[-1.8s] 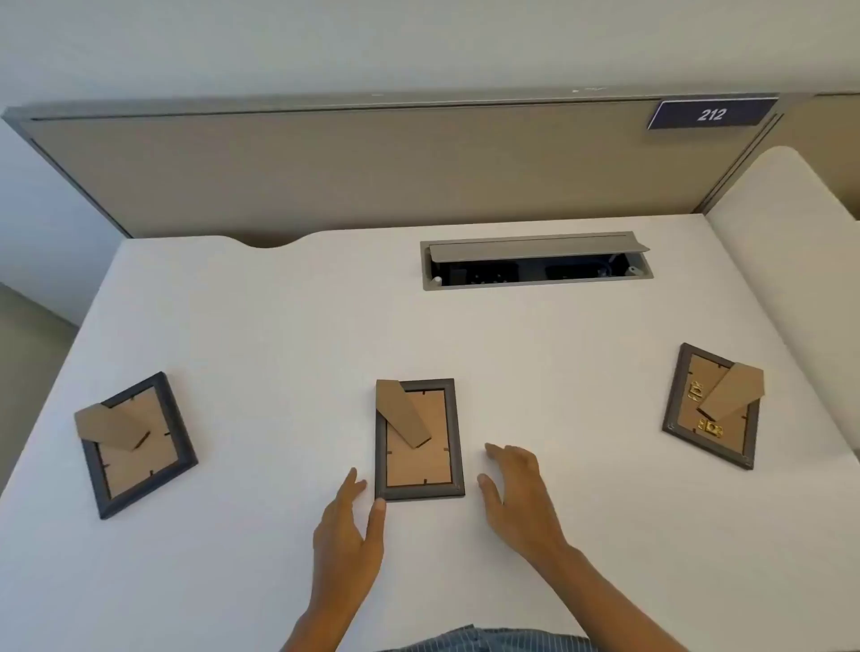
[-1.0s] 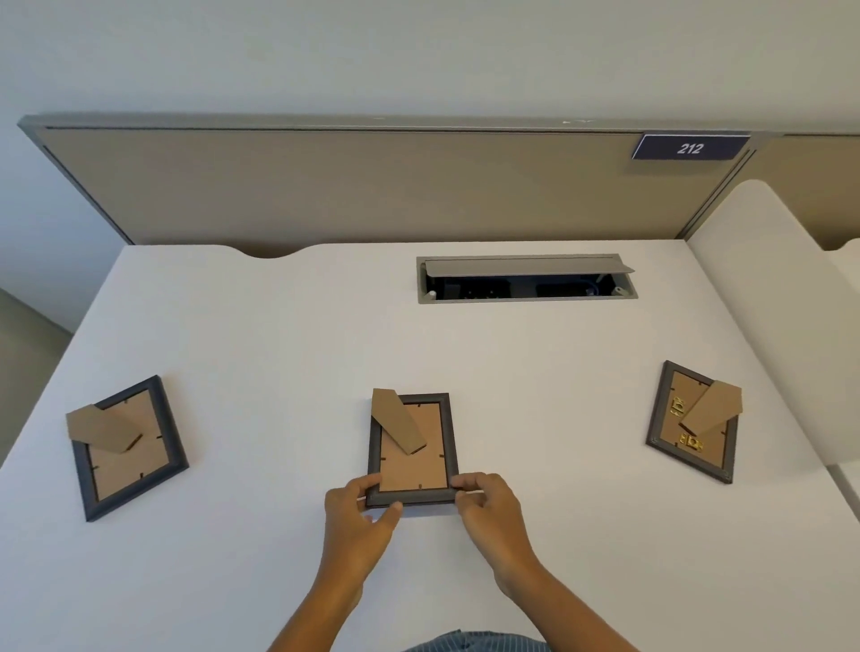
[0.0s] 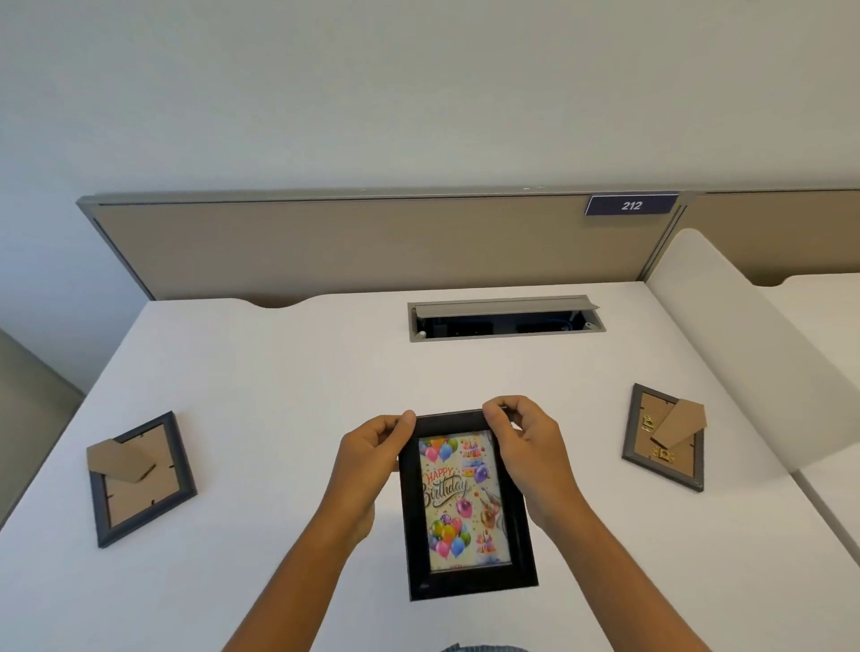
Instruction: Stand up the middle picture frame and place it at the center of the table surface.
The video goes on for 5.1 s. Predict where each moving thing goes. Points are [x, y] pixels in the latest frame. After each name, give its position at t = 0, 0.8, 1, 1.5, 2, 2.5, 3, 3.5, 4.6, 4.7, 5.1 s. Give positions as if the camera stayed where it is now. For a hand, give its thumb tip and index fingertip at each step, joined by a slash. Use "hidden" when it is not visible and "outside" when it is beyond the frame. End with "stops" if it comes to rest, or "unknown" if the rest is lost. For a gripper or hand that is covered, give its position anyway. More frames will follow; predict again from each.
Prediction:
black frame with birthday picture: [464, 503] [502, 518] [504, 488] [518, 463] [518, 452] [523, 453] [523, 452] [520, 455] [526, 449] stops
left hand: [407, 413]/[417, 427] [463, 445]/[457, 437] [462, 449]/[461, 434] [478, 446]/[482, 425] [485, 432]/[488, 415] [494, 414]/[500, 399] [498, 411]/[501, 399] [487, 416]/[493, 399] [379, 527]/[337, 480] [355, 540]/[310, 494] [238, 574]/[187, 541]
right hand: [491, 403]/[490, 407] [546, 426]/[541, 429] [559, 443]/[551, 441] [535, 463]/[527, 441] [534, 457]/[525, 436] [544, 437]/[531, 443] [544, 437]/[532, 440] [543, 439]/[533, 443] [507, 537]/[552, 479] [481, 539]/[522, 478] [384, 542]/[409, 472]

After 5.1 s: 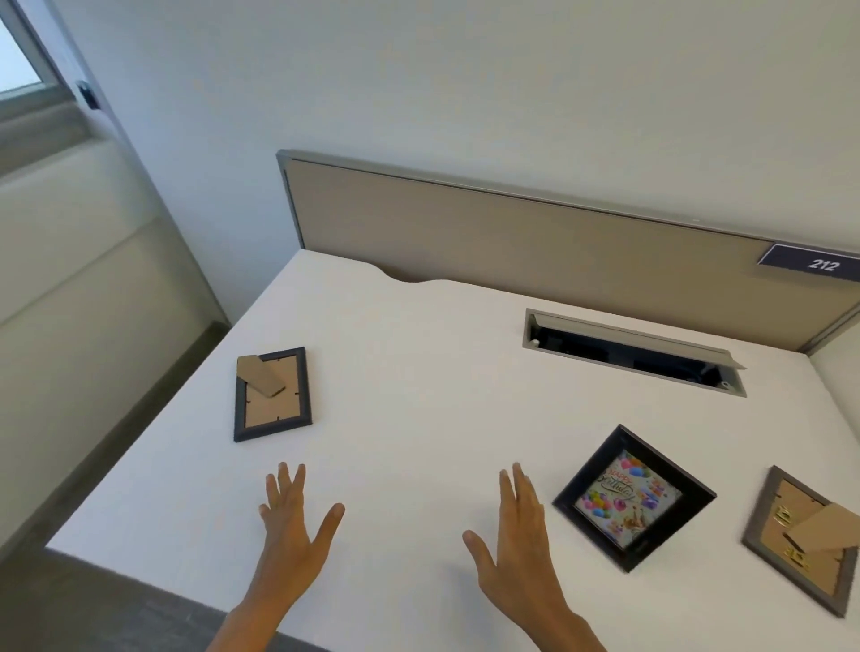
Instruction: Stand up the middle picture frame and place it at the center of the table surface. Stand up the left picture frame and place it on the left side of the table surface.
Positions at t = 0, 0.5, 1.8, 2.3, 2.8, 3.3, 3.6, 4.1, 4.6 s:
brown frame with donut picture: [273, 394] [273, 394] [294, 410] [404, 490] [497, 526] [539, 470] [557, 462] [532, 469] [510, 450]
left hand: [341, 506]/[304, 461] [266, 469]/[243, 453] [257, 384]/[250, 370] [361, 392]/[373, 413] [458, 410]/[471, 438] [493, 408]/[499, 408] [523, 446]/[526, 427] [493, 412]/[506, 410] [468, 395]/[480, 397]
right hand: [473, 529]/[512, 472] [323, 467]/[352, 430] [316, 368]/[312, 364] [432, 384]/[427, 393] [541, 416]/[534, 424] [565, 456]/[564, 439] [571, 464]/[565, 440] [540, 508]/[550, 420] [510, 482]/[529, 417]

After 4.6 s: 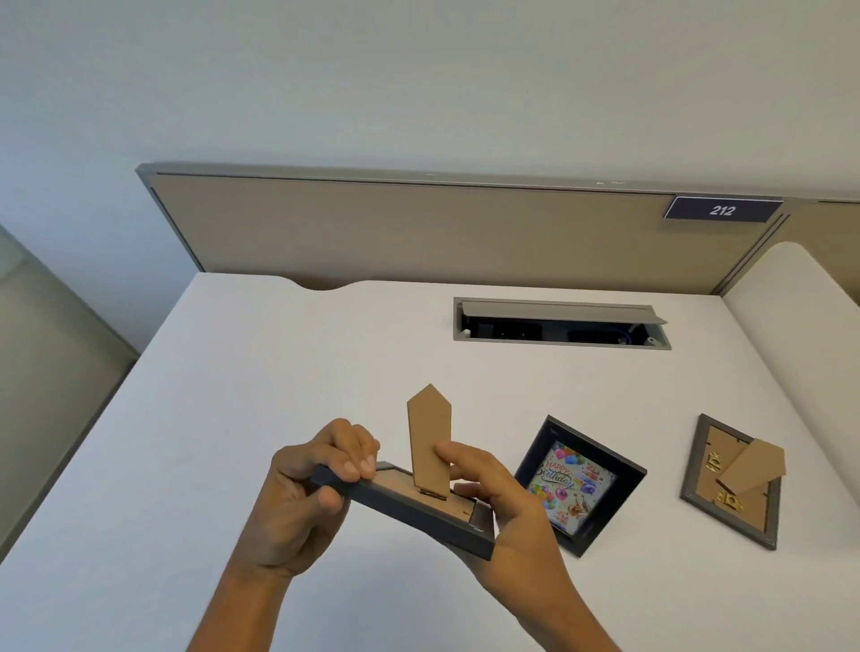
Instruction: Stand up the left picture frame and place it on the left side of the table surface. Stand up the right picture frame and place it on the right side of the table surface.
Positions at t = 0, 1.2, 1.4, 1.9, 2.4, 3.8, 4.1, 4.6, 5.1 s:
brown frame with donut picture: [410, 504] [424, 483] stops
left hand: [344, 459]/[363, 455] [400, 421]/[408, 420] [403, 422]/[411, 422] [403, 422]/[411, 423] [399, 429]/[407, 420] [666, 615]/[664, 572] [706, 577]/[680, 529] [728, 518]/[682, 478] [721, 523]/[709, 481]
right hand: [427, 526]/[438, 448] [485, 449]/[444, 454] [485, 452]/[443, 455] [480, 453]/[444, 455] [482, 463]/[451, 468] [768, 585]/[769, 562] [763, 576]/[791, 558] [751, 541]/[774, 525] [762, 539]/[788, 524]

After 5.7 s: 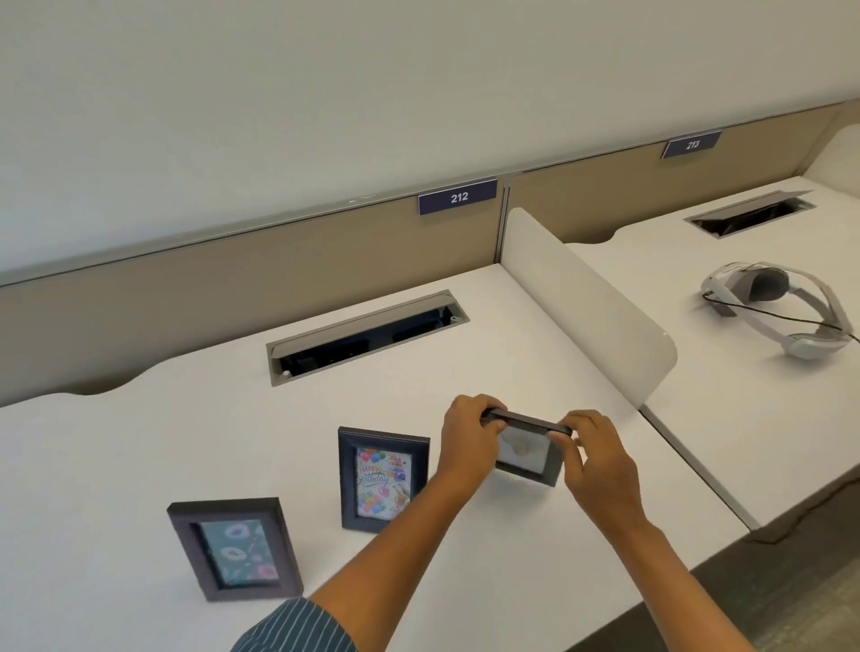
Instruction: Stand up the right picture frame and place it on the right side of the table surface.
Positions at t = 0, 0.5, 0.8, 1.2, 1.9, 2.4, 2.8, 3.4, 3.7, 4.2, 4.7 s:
black frame with flower vase picture: [524, 448] [517, 511] [481, 524] [446, 529] [480, 486] [534, 472] [541, 419] [526, 417] stops
left hand: [497, 421]/[504, 411] [466, 412]/[471, 416] [411, 411]/[433, 429] [373, 418]/[394, 433] [421, 430]/[444, 426] [471, 451]/[484, 440] [495, 398]/[504, 376] [501, 369]/[499, 357] [502, 372]/[499, 360] [487, 378]/[495, 368] [521, 392]/[477, 370]
right hand: [560, 433]/[561, 431] [563, 405]/[550, 434] [534, 415]/[517, 447] [496, 419]/[482, 445] [531, 461]/[502, 459] [574, 466]/[543, 438] [589, 404]/[556, 393] [560, 382]/[541, 396] [556, 388]/[539, 399] [551, 383]/[534, 396] [546, 386]/[559, 387]

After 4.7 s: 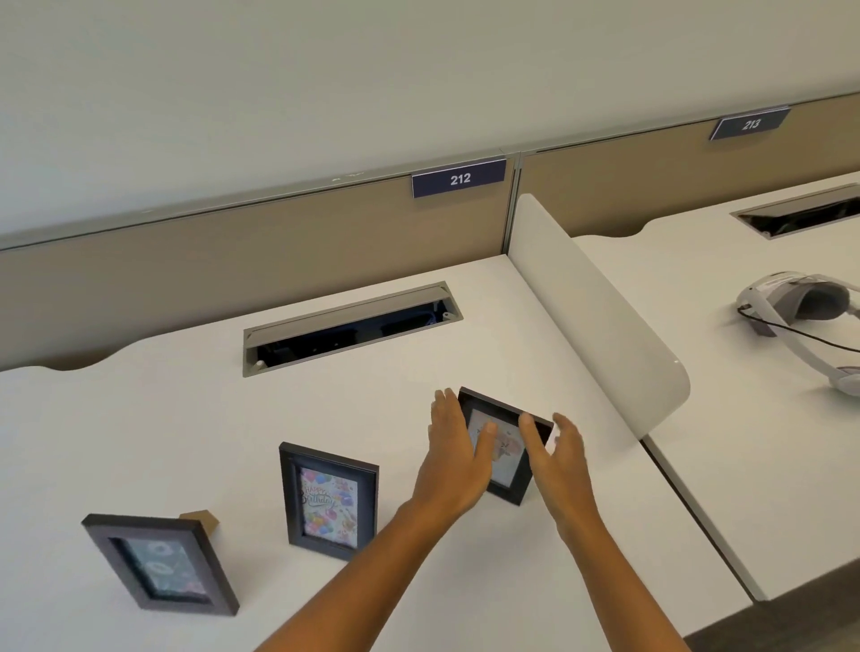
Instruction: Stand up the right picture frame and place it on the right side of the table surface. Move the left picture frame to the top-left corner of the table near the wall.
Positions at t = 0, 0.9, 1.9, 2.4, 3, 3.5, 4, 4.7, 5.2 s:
brown frame with donut picture: [163, 566] [163, 566] [164, 567] [177, 561] [175, 561] [135, 544] [20, 510] outside outside
left hand: [491, 422]/[447, 388] [315, 429]/[269, 367] [67, 519]/[100, 504] [79, 527]/[125, 552] [94, 525]/[135, 550] [43, 516]/[90, 539] outside outside outside
right hand: [522, 416]/[543, 413] [395, 429]/[443, 364] [159, 510]/[172, 536] [170, 513]/[191, 530] [161, 516]/[182, 522] [125, 486]/[140, 504] outside/[15, 473] outside outside

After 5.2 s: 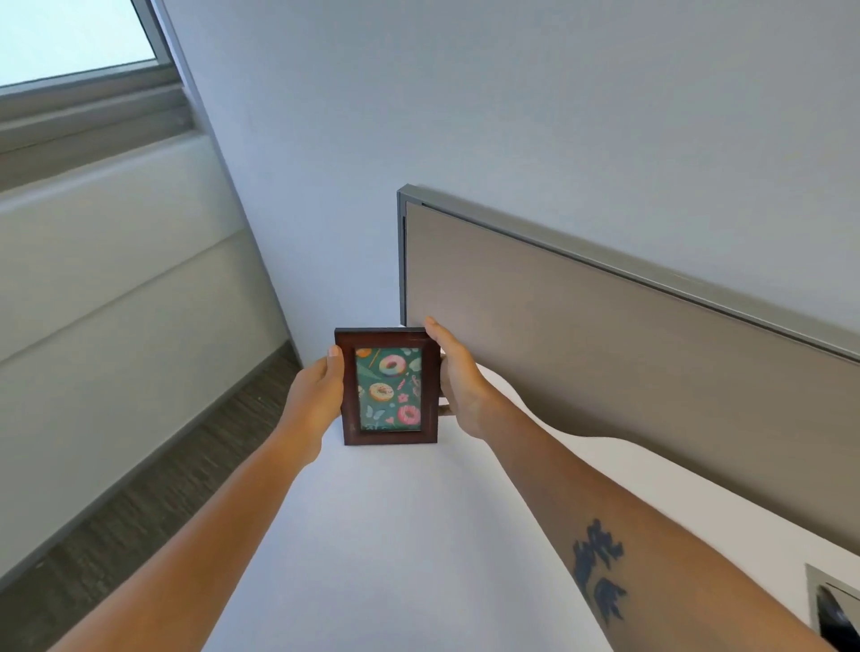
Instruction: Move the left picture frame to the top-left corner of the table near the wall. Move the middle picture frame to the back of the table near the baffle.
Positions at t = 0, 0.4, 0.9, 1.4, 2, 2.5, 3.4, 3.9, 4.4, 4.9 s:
left hand: [338, 348]/[362, 369] [349, 404]/[334, 392] outside/[375, 637] unknown
right hand: [422, 321]/[401, 360] [440, 403]/[466, 391] outside outside unknown

